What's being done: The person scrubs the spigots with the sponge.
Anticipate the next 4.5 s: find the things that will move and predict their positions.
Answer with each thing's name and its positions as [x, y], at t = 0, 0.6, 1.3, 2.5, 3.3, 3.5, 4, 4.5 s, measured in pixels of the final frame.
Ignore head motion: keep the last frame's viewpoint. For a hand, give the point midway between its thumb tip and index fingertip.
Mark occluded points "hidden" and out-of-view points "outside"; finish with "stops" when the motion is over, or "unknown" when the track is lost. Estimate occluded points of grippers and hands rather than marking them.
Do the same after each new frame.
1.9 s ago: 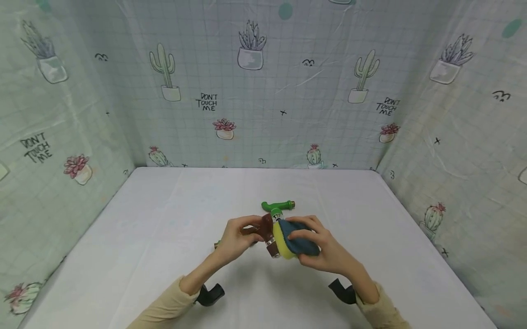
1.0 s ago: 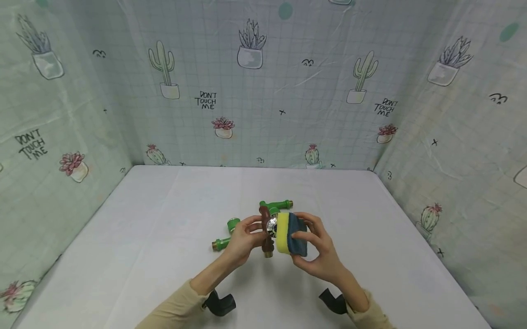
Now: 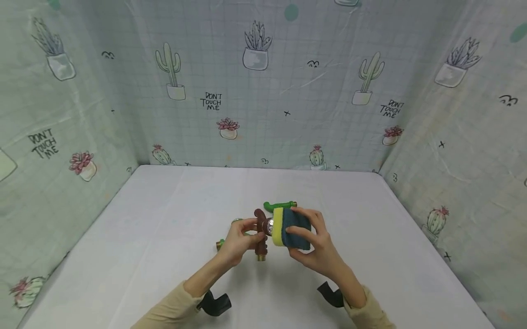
brown spigot: [262, 231] [243, 223] [225, 211] stops
yellow and blue sponge: [291, 228] [317, 227] [321, 232] [320, 232] [324, 233] [324, 234] stops
left hand: [264, 230] [240, 215] [215, 210] [210, 210] [250, 198] [269, 200] [283, 214] [285, 215]
right hand: [285, 239] [313, 234] [317, 240] [315, 239] [319, 241] [321, 241] stops

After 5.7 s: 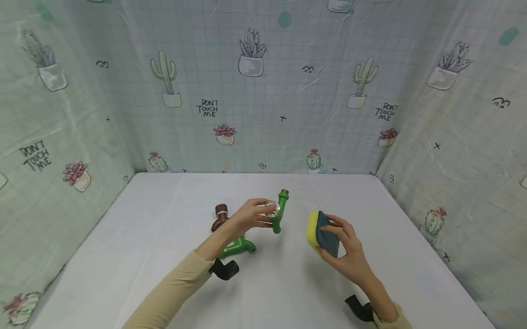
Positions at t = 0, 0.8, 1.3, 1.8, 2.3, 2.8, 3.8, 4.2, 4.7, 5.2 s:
green spigot: [278, 212] [261, 232] [263, 235] [266, 240] [256, 232] [262, 240] [259, 233] [265, 241] [271, 242] [264, 235]
yellow and blue sponge: [323, 233] [285, 231] [283, 225] [287, 223] [280, 245] [282, 233] [282, 240] [285, 234] [291, 224] [286, 238]
left hand: [275, 207] [252, 219] [254, 221] [255, 226] [254, 228] [257, 229] stops
right hand: [318, 241] [278, 242] [274, 236] [279, 232] [271, 257] [275, 242] [273, 251] [277, 243] [283, 232] [278, 248]

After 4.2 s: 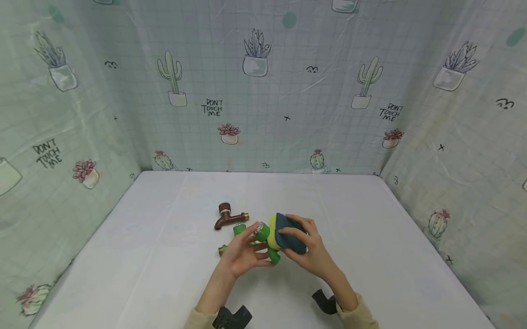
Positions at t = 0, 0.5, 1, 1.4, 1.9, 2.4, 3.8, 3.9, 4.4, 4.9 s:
green spigot: [267, 240] [273, 241] [266, 234] [274, 241] [272, 236] [270, 238] [273, 230] [270, 228] [275, 230] [279, 234]
yellow and blue sponge: [287, 234] [293, 224] [288, 237] [298, 226] [296, 229] [293, 232] [294, 228] [288, 232] [300, 225] [301, 223]
right hand: [279, 242] [285, 232] [280, 247] [292, 233] [290, 236] [287, 241] [290, 237] [286, 241] [293, 230] [300, 233]

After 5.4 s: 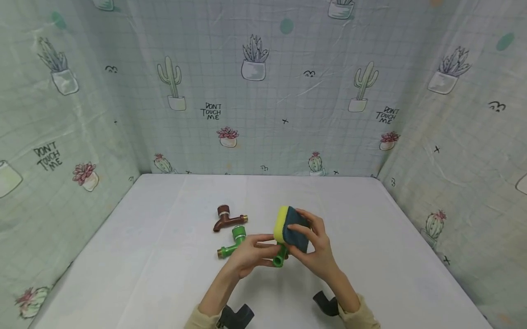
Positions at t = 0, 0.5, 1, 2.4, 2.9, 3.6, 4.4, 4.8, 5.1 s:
green spigot: [281, 255] [272, 228] [268, 228] [267, 228] [270, 231] [273, 240] [271, 231] [274, 235] [283, 250]
left hand: [279, 242] [270, 233] [269, 229] [260, 226] [264, 229] [270, 235] [267, 230] [268, 234] [281, 247]

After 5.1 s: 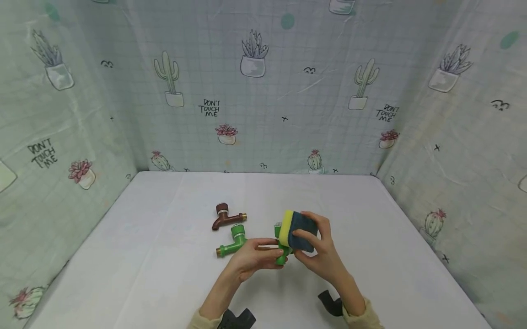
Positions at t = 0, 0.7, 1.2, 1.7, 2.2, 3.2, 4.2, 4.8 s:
green spigot: [282, 249] [280, 237] [272, 224] [265, 228] [267, 230] [270, 239] [270, 245] [268, 247]
yellow and blue sponge: [298, 231] [305, 234] [293, 240] [302, 230] [295, 236] [294, 232] [299, 232] [292, 242]
left hand: [280, 246] [272, 236] [266, 225] [263, 225] [263, 225] [268, 234] [270, 239] [267, 239]
right hand: [292, 242] [296, 245] [286, 242] [293, 238] [286, 251] [289, 245] [293, 242] [285, 254]

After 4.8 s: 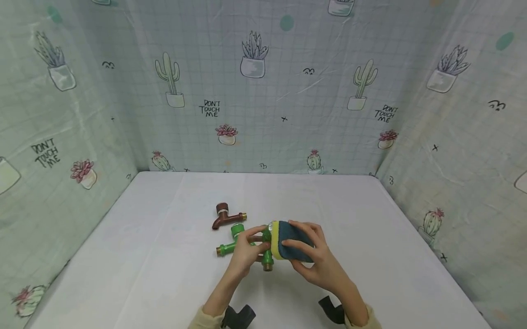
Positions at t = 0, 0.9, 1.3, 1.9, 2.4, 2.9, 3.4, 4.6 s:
green spigot: [268, 246] [275, 239] [276, 239] [281, 239] [276, 238] [280, 244] [281, 242] [276, 233]
yellow and blue sponge: [291, 240] [300, 229] [304, 231] [308, 228] [298, 232] [308, 222] [308, 227] [317, 227]
right hand: [284, 252] [294, 236] [296, 238] [305, 234] [293, 240] [303, 229] [305, 236] [312, 235]

